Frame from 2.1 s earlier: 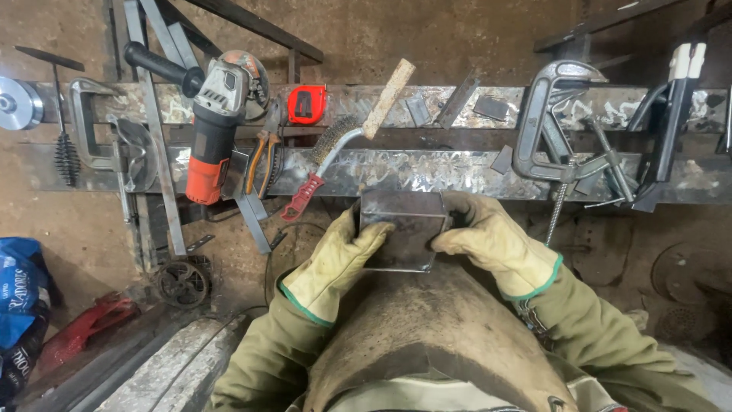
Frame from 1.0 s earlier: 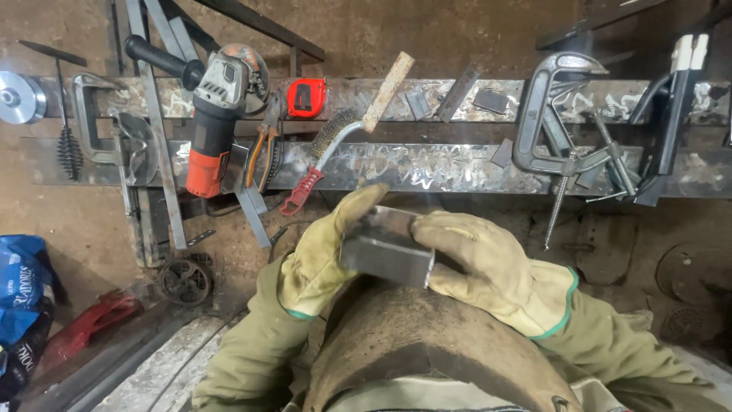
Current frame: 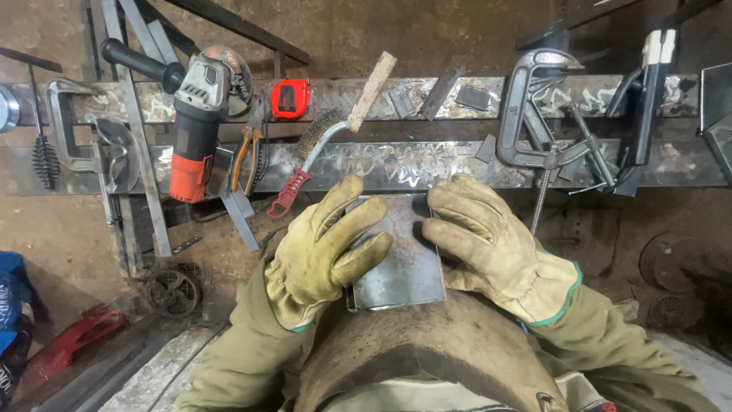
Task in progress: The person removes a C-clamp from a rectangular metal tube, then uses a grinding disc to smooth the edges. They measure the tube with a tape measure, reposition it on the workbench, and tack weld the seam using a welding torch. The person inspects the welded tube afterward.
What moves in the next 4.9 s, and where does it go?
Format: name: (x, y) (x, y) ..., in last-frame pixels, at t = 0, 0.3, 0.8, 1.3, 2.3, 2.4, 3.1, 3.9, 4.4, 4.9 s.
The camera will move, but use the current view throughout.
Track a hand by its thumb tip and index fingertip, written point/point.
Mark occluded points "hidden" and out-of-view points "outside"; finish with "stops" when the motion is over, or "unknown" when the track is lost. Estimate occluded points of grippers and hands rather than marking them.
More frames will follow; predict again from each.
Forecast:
rectangular steel tube box: (396, 252) (391, 245) (384, 256) (398, 232) (417, 186) (411, 185) (416, 181) (419, 182) stops
left hand: (366, 247)/(385, 240) (364, 243)/(376, 222) (368, 257)/(372, 212) (389, 259)/(392, 204) (358, 187)/(369, 168) (368, 188)/(374, 162) (421, 183)/(428, 145) (428, 188)/(434, 160) (436, 189)/(444, 155) (449, 189)/(442, 146)
right hand: (432, 269)/(434, 220) (431, 284)/(430, 230) (431, 301)/(416, 244) (426, 257)/(423, 211) (443, 205)/(448, 163) (439, 204)/(442, 163) (446, 190)/(441, 150) (442, 195)/(436, 153) (447, 193)/(443, 151) (642, 124)/(673, 125)

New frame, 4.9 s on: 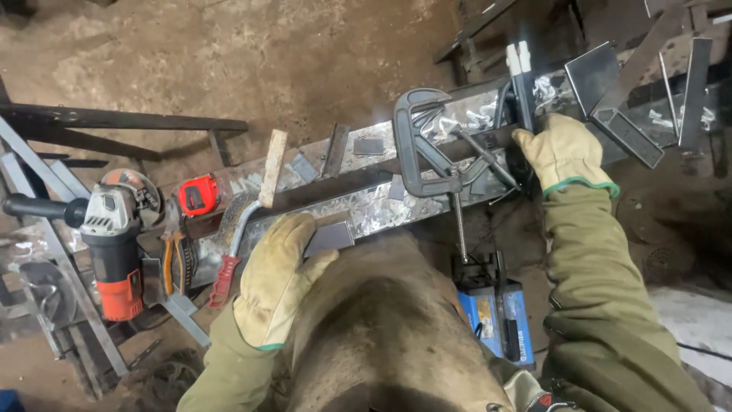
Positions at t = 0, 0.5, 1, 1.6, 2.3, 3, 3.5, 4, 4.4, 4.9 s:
black electrode holder with white jaws: (524, 101) (591, 105) (437, 252) (519, 313) (262, 271) (286, 280) (315, 265) (321, 265) stops
left hand: (331, 258)/(313, 222) (313, 272)/(282, 262) (411, 340)/(418, 300) (431, 402)/(434, 356) (285, 313)/(287, 300) (302, 317)/(280, 282) (319, 308)/(313, 290) (326, 304)/(319, 288) stops
right hand: (516, 133)/(547, 124) (569, 162)/(578, 158) (425, 298)/(446, 294) (480, 361)/(494, 349) (351, 260)/(337, 213) (355, 246)/(333, 213) (355, 244)/(332, 216) (353, 239)/(333, 214) (353, 241)/(333, 216) (353, 246)/(334, 214)

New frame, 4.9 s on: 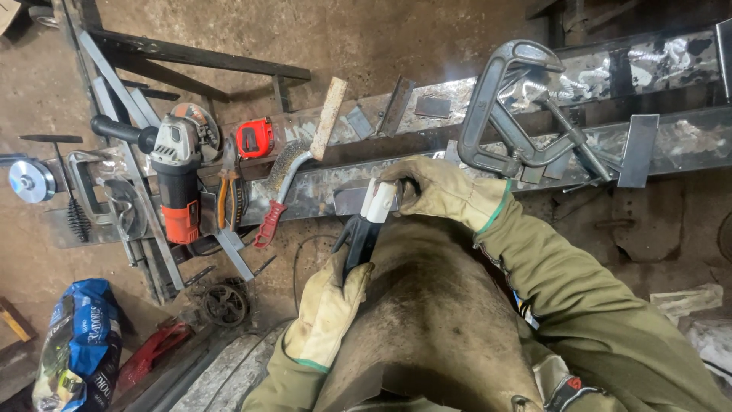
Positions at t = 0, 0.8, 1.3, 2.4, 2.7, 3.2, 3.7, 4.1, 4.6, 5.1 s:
left hand: (365, 270)/(363, 253) (358, 265)/(353, 241) (356, 268)/(349, 242) (358, 265)/(352, 240) (350, 263)/(354, 241) (357, 266)/(352, 237) (359, 266)/(353, 245) (353, 266)/(356, 249) (361, 271)/(360, 256) (357, 265)/(348, 252)
right hand: (400, 215)/(385, 178) (401, 217)/(384, 177) (403, 216)/(386, 177) (403, 215)/(389, 177) (400, 217)/(383, 181) (400, 217)/(383, 180) (399, 212)/(381, 186) (398, 211)/(386, 189) (401, 209)/(384, 178) (421, 178)/(393, 164)

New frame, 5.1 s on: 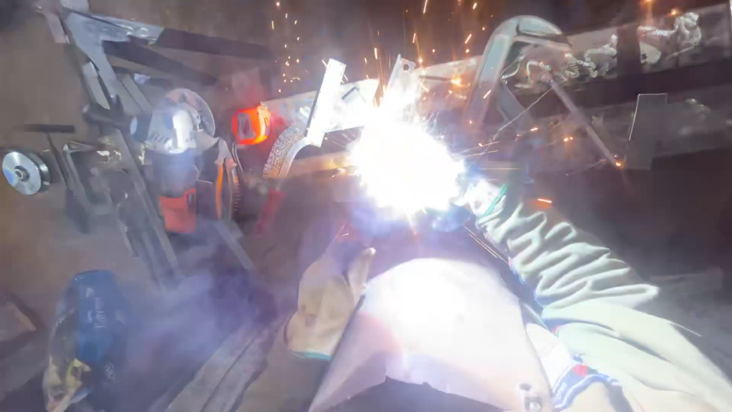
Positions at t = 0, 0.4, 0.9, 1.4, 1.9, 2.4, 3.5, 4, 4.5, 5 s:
rectangular steel tube box: (358, 186) (357, 186) (364, 186) (368, 189) (368, 189) (368, 189) (368, 189) (368, 189) (375, 183) (372, 179)
black electrode holder with white jaws: (362, 213) (359, 212) (358, 216) (322, 263) (299, 293) (312, 279) (440, 315) (716, 204) outside outside
left hand: (358, 254)/(349, 240) (360, 254)/(345, 226) (357, 263)/(350, 239) (316, 308)/(292, 261) (293, 332)/(292, 325) (308, 323)/(294, 302) (361, 387)/(369, 323) (362, 342)/(365, 289) (374, 217)/(361, 151) (368, 200)/(371, 165)
right hand: (422, 163)/(393, 150) (440, 141)/(402, 144) (402, 193)/(383, 166) (416, 258)/(435, 235) (381, 357)/(388, 336) (387, 366)/(392, 348) (397, 363)/(395, 333) (661, 267)/(713, 240) outside outside

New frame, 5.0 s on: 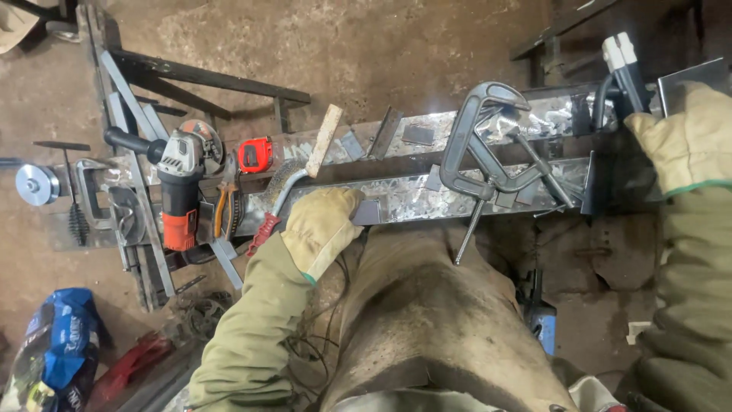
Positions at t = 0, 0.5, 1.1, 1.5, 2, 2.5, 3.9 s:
rectangular steel tube box: (358, 213) (374, 232) (374, 246) (380, 251) (387, 256) (376, 254) (380, 274)
black electrode holder with white jaws: (628, 78) (622, 108) stops
left hand: (352, 231)/(357, 201) (338, 250)/(348, 243) (334, 268)/(329, 259) (339, 280)/(328, 266) (321, 261)/(338, 250) (292, 252)/(341, 260) (332, 313)/(344, 291)
right hand: (678, 134)/(672, 99) (413, 246)/(400, 214) (401, 246)/(382, 222) (406, 247)/(389, 220) (425, 245)/(416, 240) (420, 274)/(396, 243) (407, 288)/(393, 254)

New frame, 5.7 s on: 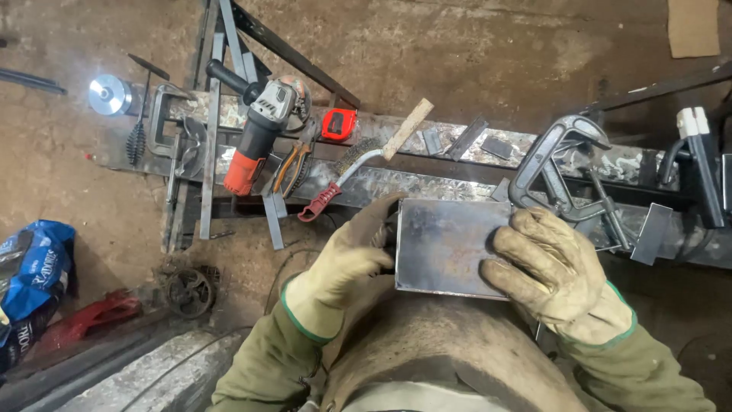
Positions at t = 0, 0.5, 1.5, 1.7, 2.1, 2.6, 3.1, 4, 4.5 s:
rectangular steel tube box: (454, 248) (439, 233) (441, 228) (441, 228) (440, 226) (443, 231) (444, 237) (446, 226) (446, 213)
left hand: (376, 252)/(400, 197) (405, 254)/(389, 193) (402, 237)/(397, 196) (401, 241)/(400, 197) (408, 240)/(405, 195) (414, 255)/(411, 199) (413, 256)/(411, 206) (405, 241)/(417, 203) (410, 225)/(418, 189)
right hand: (513, 241)/(504, 234) (498, 227)/(484, 204) (495, 232)/(481, 228) (494, 234)/(479, 227) (478, 253)/(465, 213) (477, 285)/(478, 196) (476, 281)/(476, 208) (475, 225)/(469, 208) (464, 225)/(470, 200)

